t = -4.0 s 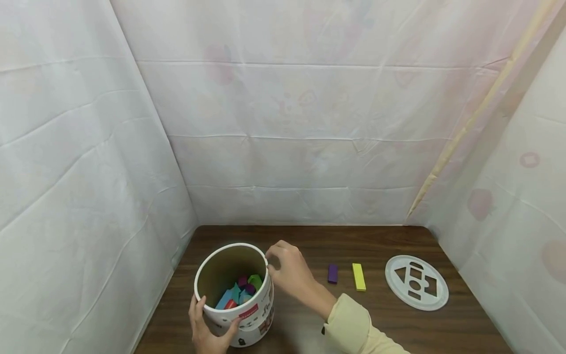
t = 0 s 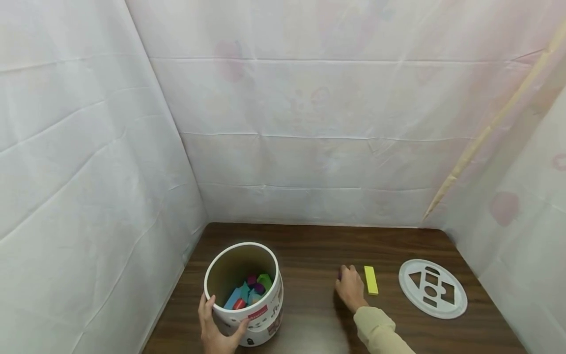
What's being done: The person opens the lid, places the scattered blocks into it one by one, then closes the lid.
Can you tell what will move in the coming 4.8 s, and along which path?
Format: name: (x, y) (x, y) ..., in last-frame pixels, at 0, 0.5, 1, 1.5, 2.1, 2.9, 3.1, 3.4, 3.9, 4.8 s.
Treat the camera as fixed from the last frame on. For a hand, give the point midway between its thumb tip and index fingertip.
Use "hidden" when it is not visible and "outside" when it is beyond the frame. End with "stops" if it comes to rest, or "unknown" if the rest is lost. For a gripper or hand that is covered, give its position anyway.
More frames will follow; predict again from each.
purple block: (341, 274) (342, 272) (342, 272) (342, 275) (343, 280) (342, 274) (340, 276) (338, 277) (336, 272) (313, 260)
right hand: (339, 281) (341, 281) (344, 283) (347, 283) (347, 285) (342, 278) (342, 279) (338, 279) (337, 273) (316, 261)

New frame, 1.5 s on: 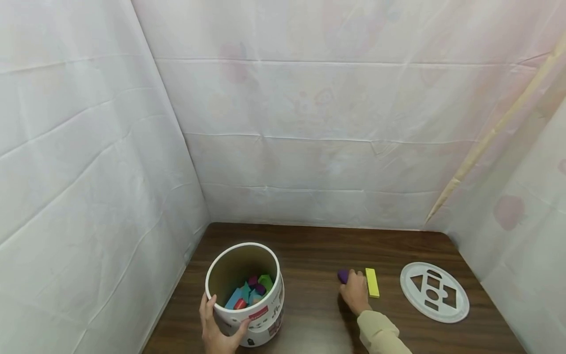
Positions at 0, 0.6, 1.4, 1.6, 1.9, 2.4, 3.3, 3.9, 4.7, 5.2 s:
purple block: (343, 276) (344, 281) (342, 275) (340, 278) (338, 278) (336, 273) (313, 261) (289, 261) (255, 277) (240, 287)
right hand: (348, 285) (348, 286) (343, 279) (343, 281) (339, 280) (338, 274) (317, 263) (294, 262) (255, 274) (256, 278)

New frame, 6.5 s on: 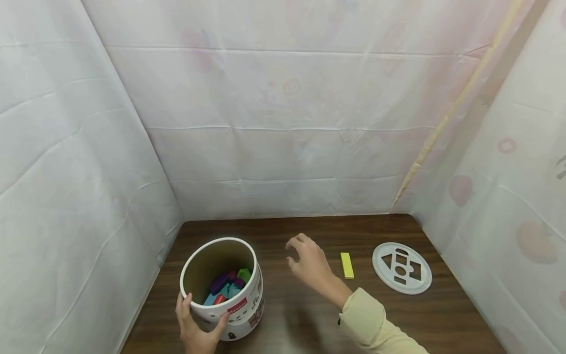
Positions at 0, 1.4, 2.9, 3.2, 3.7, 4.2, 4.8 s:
yellow rectangular block: (348, 265) hidden (345, 265) (345, 265) (344, 267) (339, 261) (330, 254)
right hand: (285, 257) (330, 263) (353, 280) (353, 276) (348, 266) (343, 261) (333, 252)

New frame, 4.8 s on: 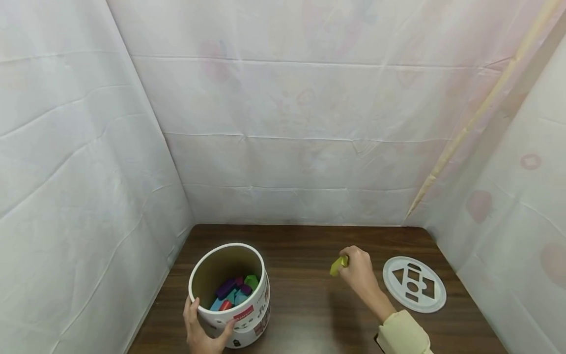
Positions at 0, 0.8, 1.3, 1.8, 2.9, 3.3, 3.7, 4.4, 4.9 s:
yellow rectangular block: (339, 265) (310, 250) (280, 247) (257, 262) (228, 295) stops
right hand: (341, 263) (312, 249) (280, 245) (253, 258) (245, 279) (273, 275) (315, 269) (378, 297) unknown

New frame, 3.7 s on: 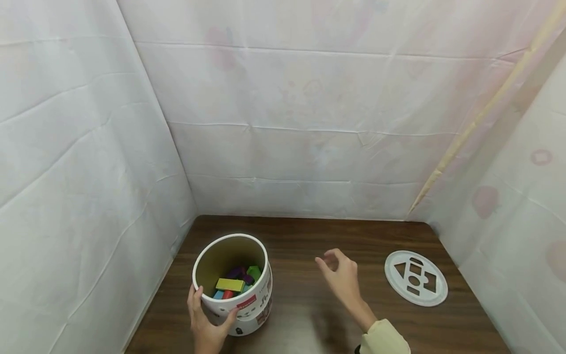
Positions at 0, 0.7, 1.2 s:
right hand: (318, 261) (379, 290) unknown

